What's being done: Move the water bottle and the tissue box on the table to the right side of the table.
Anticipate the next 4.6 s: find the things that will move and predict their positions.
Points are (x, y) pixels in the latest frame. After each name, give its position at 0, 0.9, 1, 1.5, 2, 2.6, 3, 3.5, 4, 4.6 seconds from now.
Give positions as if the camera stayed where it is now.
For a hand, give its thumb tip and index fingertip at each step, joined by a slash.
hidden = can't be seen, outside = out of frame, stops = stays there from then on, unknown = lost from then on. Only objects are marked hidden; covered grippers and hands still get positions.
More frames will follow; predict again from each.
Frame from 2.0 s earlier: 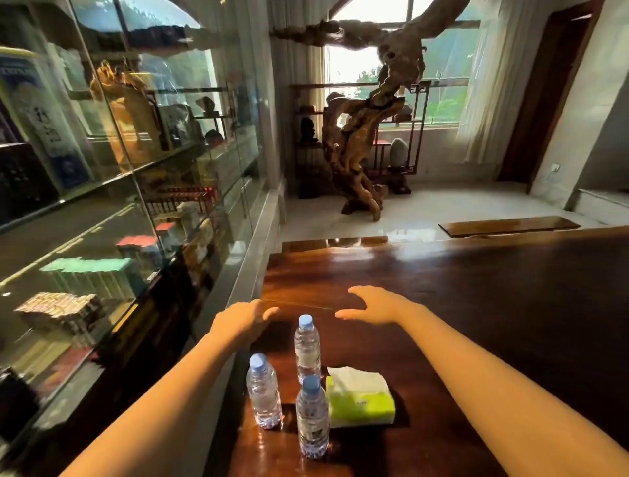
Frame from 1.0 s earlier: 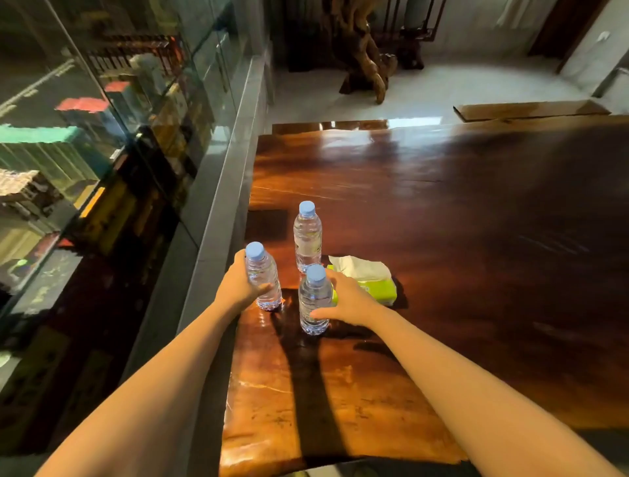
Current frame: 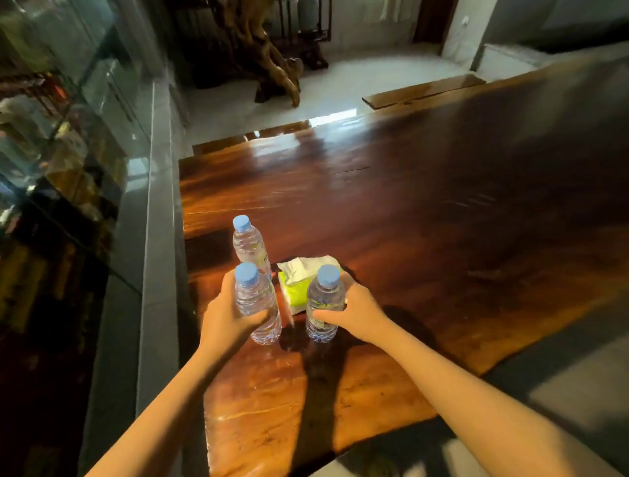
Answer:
clear water bottle with blue cap: (258, 305) (489, 249) (497, 247) (511, 246) (506, 245) stops
clear water bottle with blue cap: (325, 304) (550, 258) (558, 258) (559, 255) stops
clear water bottle with blue cap: (251, 248) (251, 248) (251, 248) (251, 248) (251, 248) (251, 248) (251, 248) (251, 248) (250, 252) (284, 265)
green tissue pack: (303, 283) (303, 283) (303, 283) (303, 283) (303, 283) (303, 283) (303, 283) (303, 283) (306, 287) (334, 278)
left hand: (275, 311)/(250, 270) (509, 253)/(495, 224) (517, 251)/(504, 222) (532, 253)/(518, 221) (528, 253)/(496, 214) (385, 239)/(359, 212) (295, 270)/(267, 247) (265, 272)/(235, 251) (265, 257)/(236, 238) (299, 269)/(274, 244)
right hand: (313, 312)/(322, 286) (546, 250)/(572, 233) (555, 250)/(579, 235) (558, 246)/(580, 233) (569, 241)/(597, 222) (419, 237)/(428, 193) (317, 282)/(325, 234) (308, 309)/(308, 263) (322, 296)/(314, 277) (351, 275)/(351, 267)

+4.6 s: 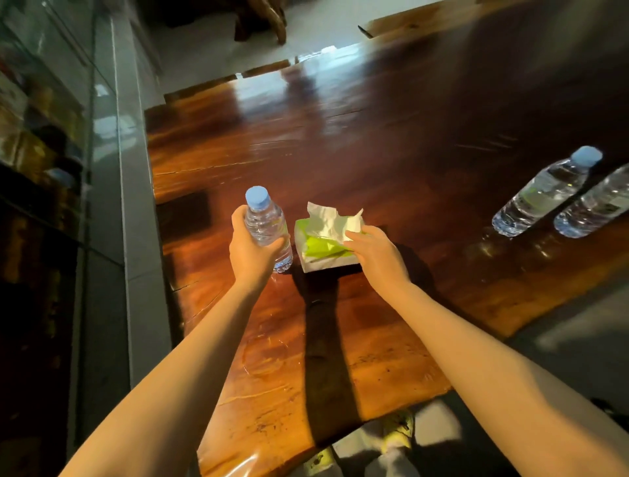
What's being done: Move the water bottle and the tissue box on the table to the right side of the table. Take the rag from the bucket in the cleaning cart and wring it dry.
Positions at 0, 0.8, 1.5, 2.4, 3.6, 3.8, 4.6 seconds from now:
clear water bottle with blue cap: (268, 230) (481, 229) (555, 232) (569, 224) (550, 230) (550, 230) hidden
green tissue pack: (328, 243) (548, 257) (598, 259) (604, 258) (621, 272) (621, 272) hidden
left hand: (286, 235)/(253, 207) (505, 242)/(478, 200) (570, 248)/(546, 204) (568, 244)/(534, 194) (304, 238)/(274, 202) (199, 269)/(167, 240) outside
right hand: (349, 239)/(349, 229) (573, 275)/(561, 258) (610, 282)/(595, 269) (573, 284)/(589, 262) (361, 248)/(367, 201) (253, 267)/(259, 216) outside

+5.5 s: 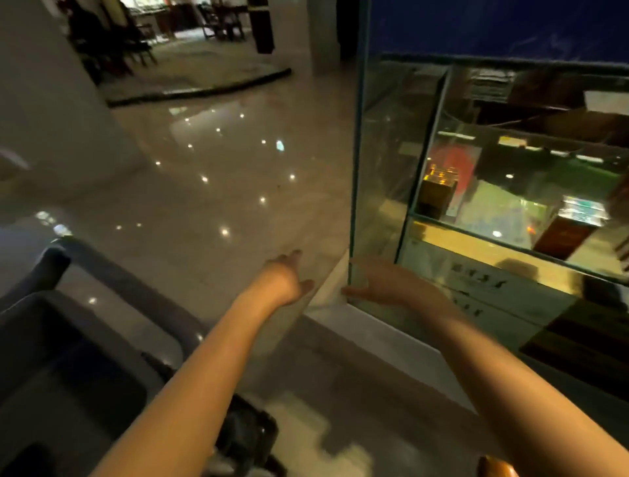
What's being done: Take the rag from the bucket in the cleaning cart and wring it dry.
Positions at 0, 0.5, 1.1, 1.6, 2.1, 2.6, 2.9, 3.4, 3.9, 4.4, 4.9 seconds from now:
dark gray-blue rag: hidden hidden outside outside outside outside outside outside (56, 372) (215, 357) outside
left hand: (315, 279)/(297, 246) (148, 310)/(118, 275) outside outside outside outside outside outside (28, 377)/(53, 353) (188, 347)/(211, 332) (505, 458)/(536, 458)
right hand: (339, 291)/(347, 261) (177, 316)/(190, 268) outside outside outside outside outside/(0, 474) (5, 407)/(5, 405) (81, 360)/(83, 351) (241, 361)/(240, 347) outside

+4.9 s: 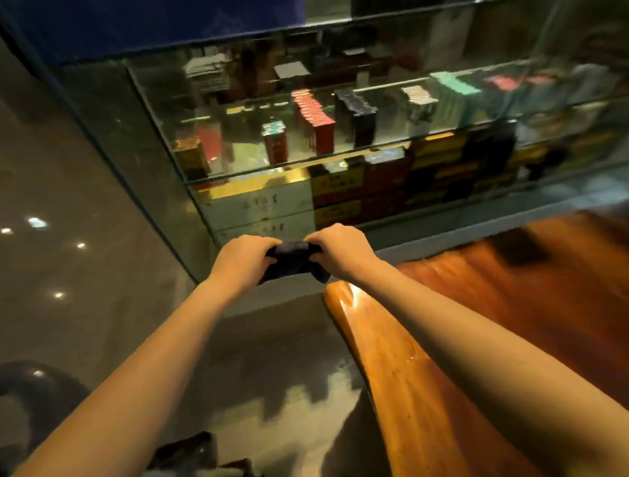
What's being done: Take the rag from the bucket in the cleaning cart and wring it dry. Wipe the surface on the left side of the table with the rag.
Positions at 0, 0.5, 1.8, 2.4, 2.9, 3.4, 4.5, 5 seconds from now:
dark gray-blue rag: (293, 260) (458, 264) (503, 372) (488, 398) (454, 324) (431, 301) (437, 281) (574, 425)
left hand: (273, 253)/(286, 244) (442, 249)/(453, 248) (423, 286)/(439, 271) (371, 317)/(391, 299) (369, 318)/(388, 302) (368, 319)/(387, 300) (368, 320)/(383, 296) (367, 324)/(382, 298)
right hand: (312, 255)/(309, 251) (481, 269)/(478, 266) (496, 383)/(511, 394) (486, 388)/(526, 402) (443, 314)/(467, 312) (423, 299)/(440, 289) (431, 282)/(438, 269) (571, 414)/(607, 427)

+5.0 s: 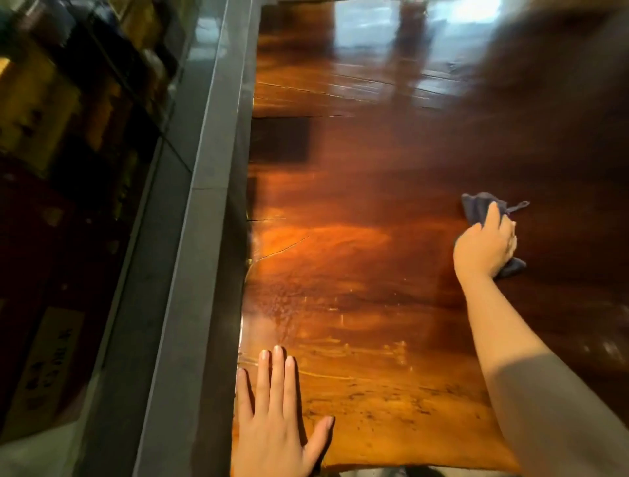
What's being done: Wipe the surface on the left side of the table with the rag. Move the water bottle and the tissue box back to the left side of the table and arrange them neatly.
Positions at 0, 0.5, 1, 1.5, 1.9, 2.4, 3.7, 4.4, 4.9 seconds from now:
dark gray-blue rag: (492, 232) (290, 309) (470, 275) (362, 281) (304, 361) (295, 405) hidden hidden hidden
left hand: (331, 416)/(289, 359) (328, 415)/(287, 360) (327, 416)/(286, 358) (329, 416)/(285, 357) (325, 425)/(280, 358) (274, 429)/(297, 373) outside outside outside
right hand: (482, 227)/(497, 207) (295, 325)/(270, 304) (463, 286)/(461, 257) (359, 297)/(345, 269) (299, 388)/(284, 361) (296, 431)/(288, 378) outside outside outside

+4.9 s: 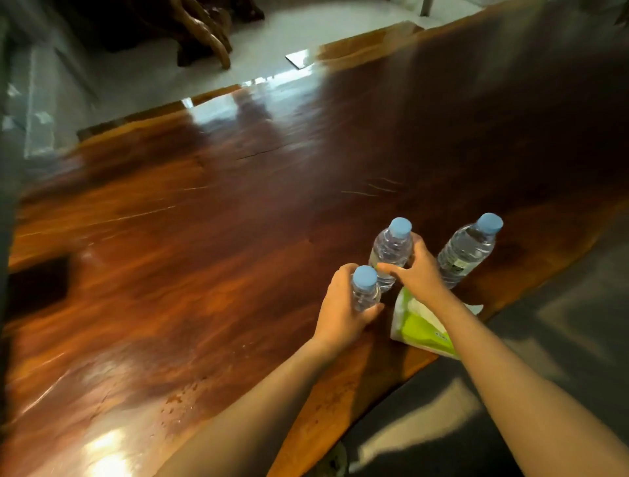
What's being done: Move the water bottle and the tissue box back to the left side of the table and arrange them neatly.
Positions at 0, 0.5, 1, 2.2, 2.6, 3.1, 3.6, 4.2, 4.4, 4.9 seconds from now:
clear water bottle with blue cap: (390, 255) (252, 273) (124, 332) (82, 358) stops
clear water bottle with blue cap: (466, 252) (466, 252) (466, 252) (466, 252) (466, 252) (466, 252) (462, 251) (342, 248) (260, 268) (172, 306)
clear water bottle with blue cap: (364, 294) (164, 327) outside outside stops
green tissue pack: (430, 325) (430, 325) (430, 325) (430, 325) (430, 325) (430, 325) (440, 329) (320, 344) (248, 384) (164, 434)
left hand: (383, 306)/(367, 271) (160, 340)/(121, 310) outside outside (183, 390)/(169, 368) (433, 352)/(426, 288) (434, 343)/(436, 289) (298, 360)/(290, 313) (219, 413)/(205, 361) outside/(99, 427)
right hand: (376, 267)/(398, 234) (218, 299)/(235, 256) (73, 368)/(89, 318) (78, 381)/(114, 318) (288, 324)/(318, 286) (468, 289)/(503, 273) (443, 261)/(476, 245) (324, 267)/(347, 238) (242, 293)/(265, 268) (155, 334)/(174, 317)

